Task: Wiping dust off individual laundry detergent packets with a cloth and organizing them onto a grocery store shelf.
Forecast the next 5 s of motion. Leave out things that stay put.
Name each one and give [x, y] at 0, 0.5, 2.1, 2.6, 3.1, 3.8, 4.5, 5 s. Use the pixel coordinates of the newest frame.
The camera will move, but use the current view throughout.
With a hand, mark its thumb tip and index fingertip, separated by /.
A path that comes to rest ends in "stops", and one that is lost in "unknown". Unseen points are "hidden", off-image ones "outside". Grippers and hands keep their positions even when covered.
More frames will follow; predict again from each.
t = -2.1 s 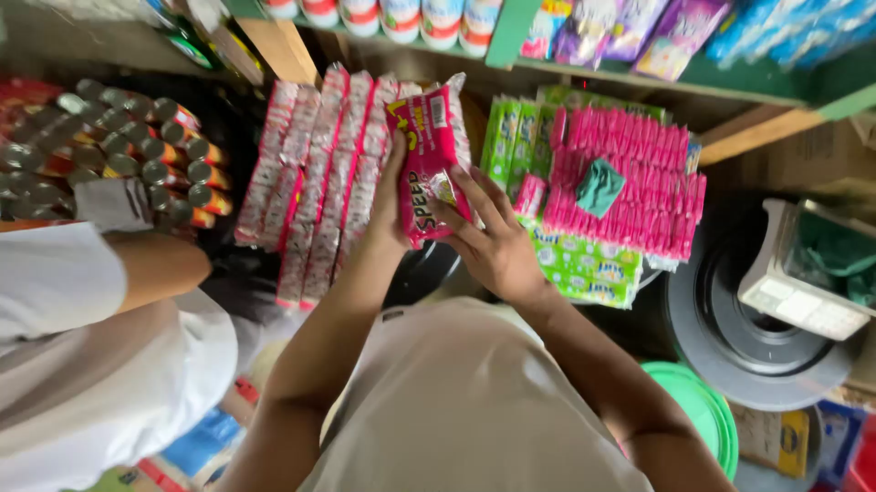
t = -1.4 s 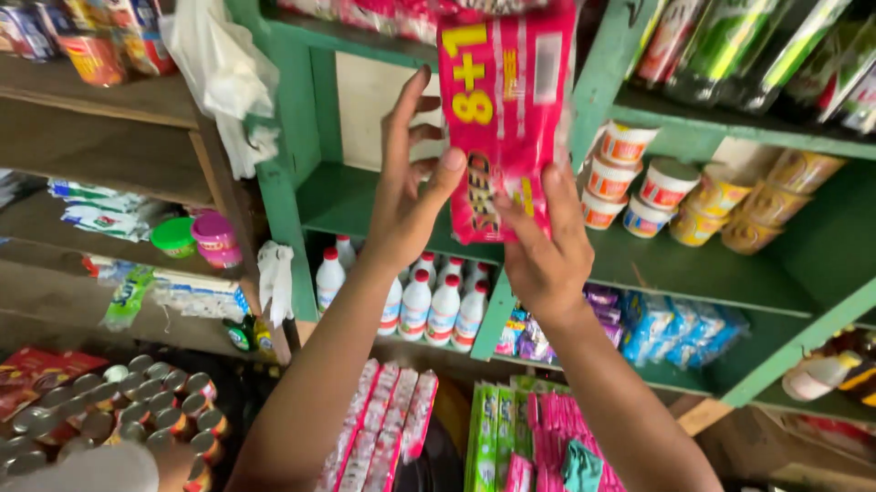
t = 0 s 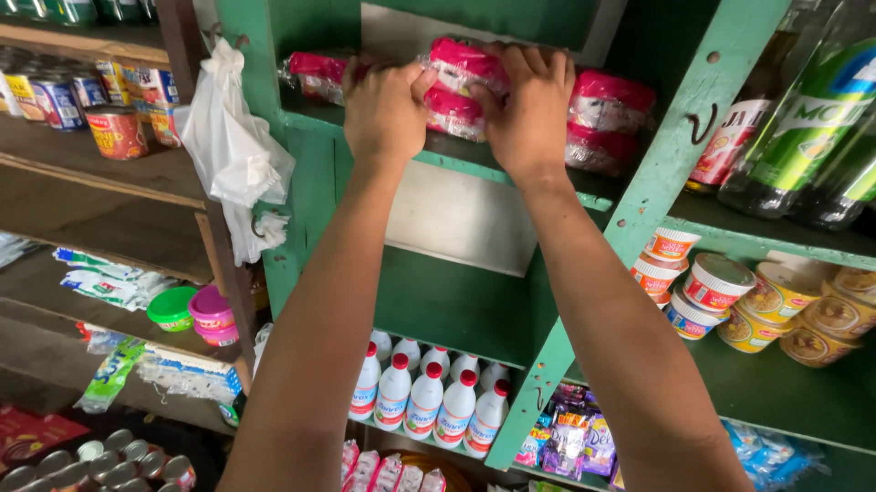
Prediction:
pink Speed detergent multipack: [433, 482] [433, 482] [433, 482] [433, 482] [433, 482] [433, 482] [433, 482] [400, 457]
left hand: [429, 80]/[423, 83] [434, 65]/[422, 68] [427, 67]/[420, 62] unknown
right hand: [476, 90]/[490, 51] [481, 92]/[492, 47] [527, 153]/[540, 126] outside outside outside outside outside

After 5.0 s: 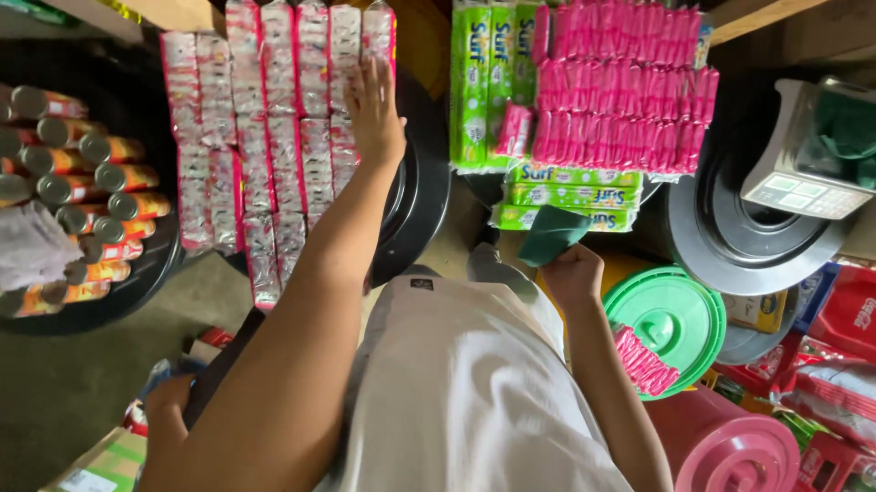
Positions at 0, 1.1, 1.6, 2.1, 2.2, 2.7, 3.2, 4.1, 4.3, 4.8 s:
pink Speed detergent multipack: [379, 48] [417, 144] [421, 200] [422, 197] [423, 196] [421, 189] [481, 206] [556, 186] [535, 221] [522, 212]
teal green wiping cloth: [550, 235] [534, 220] [542, 197] [553, 212] [557, 214] [540, 217] [601, 181] [528, 263] [606, 173] [597, 168]
left hand: [402, 114]/[383, 59] [421, 192]/[412, 147] [425, 235]/[415, 206] [431, 211]/[398, 181] [431, 210]/[397, 180] [435, 206]/[397, 175] [444, 230]/[454, 201] [499, 182]/[549, 166] [501, 177]/[543, 161] [488, 177]/[529, 173]
right hand: [568, 248]/[556, 227] [556, 205]/[536, 197] [556, 179]/[536, 176] [566, 195]/[545, 194] [568, 198]/[547, 195] [557, 208]/[540, 203] [623, 169]/[599, 161] [521, 278]/[537, 261] [569, 177]/[598, 181] [569, 161]/[599, 167]

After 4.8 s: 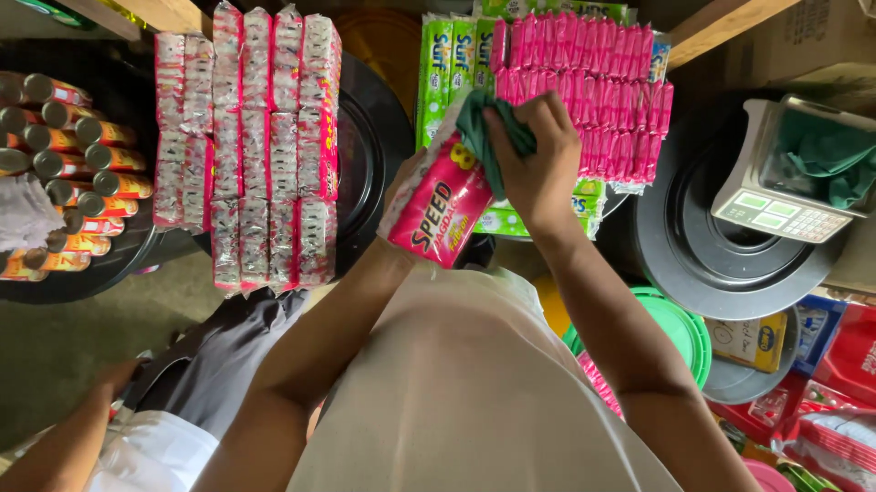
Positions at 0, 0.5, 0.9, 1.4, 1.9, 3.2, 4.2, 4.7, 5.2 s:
pink Speed detergent multipack: [443, 187] [418, 191] [414, 146] [419, 152] [409, 171] [437, 156] [431, 171] [417, 178] [416, 181]
teal green wiping cloth: [490, 133] [445, 153] [358, 223] [369, 232] [432, 101] [396, 218] [397, 155] [451, 113] [452, 129]
left hand: [424, 159]/[464, 157] [383, 147]/[433, 151] [374, 142]/[415, 140] [377, 144]/[396, 162] [373, 152]/[412, 126] [380, 144]/[445, 135] [386, 148]/[422, 142] [385, 149]/[434, 140] [377, 156]/[423, 145]
right hand: [477, 133]/[501, 137] [437, 163]/[450, 145] [389, 243]/[372, 220] [406, 251]/[370, 242] [463, 145]/[437, 127] [432, 238]/[409, 219] [416, 180]/[411, 156] [436, 144]/[447, 124] [444, 154]/[456, 140]

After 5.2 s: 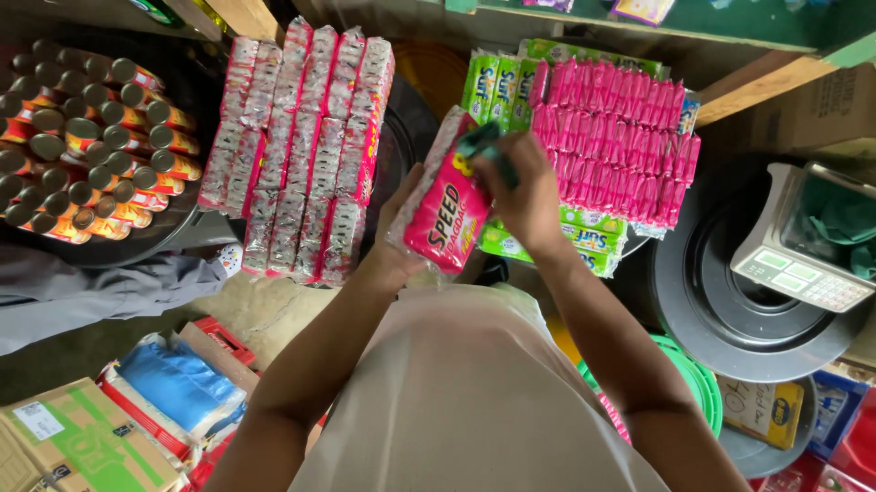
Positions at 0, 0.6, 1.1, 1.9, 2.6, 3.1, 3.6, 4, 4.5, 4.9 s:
pink Speed detergent multipack: [448, 194] [472, 175] [454, 196] [446, 195] [445, 204] [427, 157] [419, 153] [442, 155] [495, 197] [566, 185]
teal green wiping cloth: [487, 150] [527, 164] [419, 272] [457, 180] [477, 164] [419, 214] [422, 218] [437, 215] [570, 139] [587, 197]
left hand: [416, 167]/[459, 162] [429, 166]/[464, 150] [390, 185]/[462, 177] [416, 174]/[452, 175] [422, 177]/[451, 173] [393, 156]/[432, 152] [374, 144]/[427, 136] [395, 151]/[472, 154] [480, 178]/[518, 172] [526, 165]/[570, 159]
right hand: [477, 171]/[490, 160] [521, 170]/[517, 169] [442, 295]/[435, 274] [445, 182]/[465, 170] [462, 169]/[489, 161] [412, 220]/[431, 203] [411, 223]/[438, 205] [424, 228]/[439, 211] [555, 130]/[582, 139] [577, 200]/[600, 198]

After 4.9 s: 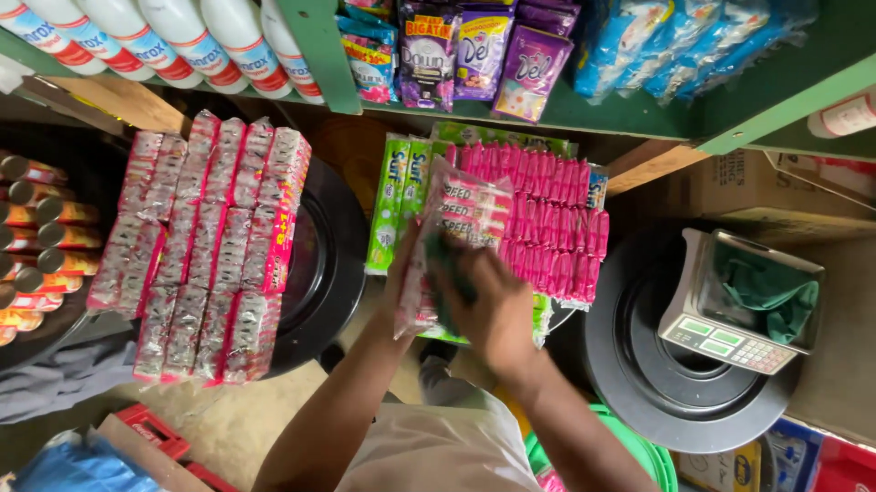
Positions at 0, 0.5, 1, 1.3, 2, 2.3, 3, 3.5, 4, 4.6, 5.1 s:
pink Speed detergent multipack: [452, 246] [459, 232] [412, 252] [360, 287] [136, 300] [76, 304] [236, 455] [218, 486] [155, 437] [86, 280] [3, 274]
teal green wiping cloth: [449, 264] [436, 281] [390, 334] [341, 238] [60, 306] [74, 299] [232, 465] outside outside [100, 338] [91, 308]
left hand: [410, 228]/[454, 220] [408, 223]/[451, 217] [360, 253]/[418, 236] [316, 277]/[361, 259] [75, 288]/[141, 258] [1, 323]/[82, 260] [177, 399]/[242, 367] [150, 453]/[233, 444] [110, 410]/[160, 406] [56, 260]/[94, 262] outside/[14, 237]
right hand: [440, 266]/[460, 264] [434, 287]/[442, 268] [389, 352]/[391, 331] [330, 224]/[350, 227] [65, 314]/[82, 305] [65, 301]/[84, 296] [220, 444]/[247, 459] outside outside [95, 335]/[95, 345] [85, 291]/[107, 317]

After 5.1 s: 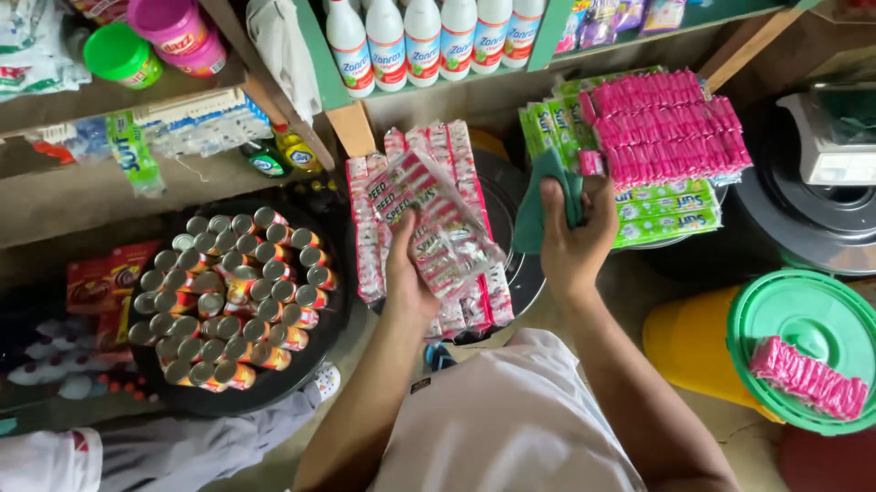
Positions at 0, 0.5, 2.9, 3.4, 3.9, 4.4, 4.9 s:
pink Speed detergent multipack: [435, 225] [458, 237] hidden outside hidden outside outside
teal green wiping cloth: [546, 200] [479, 193] [538, 210] outside hidden hidden hidden
left hand: [410, 213]/[434, 199] [473, 264]/[444, 204] unknown
right hand: [543, 187]/[564, 199] [469, 207]/[470, 185] [511, 147]/[480, 125] outside outside outside outside

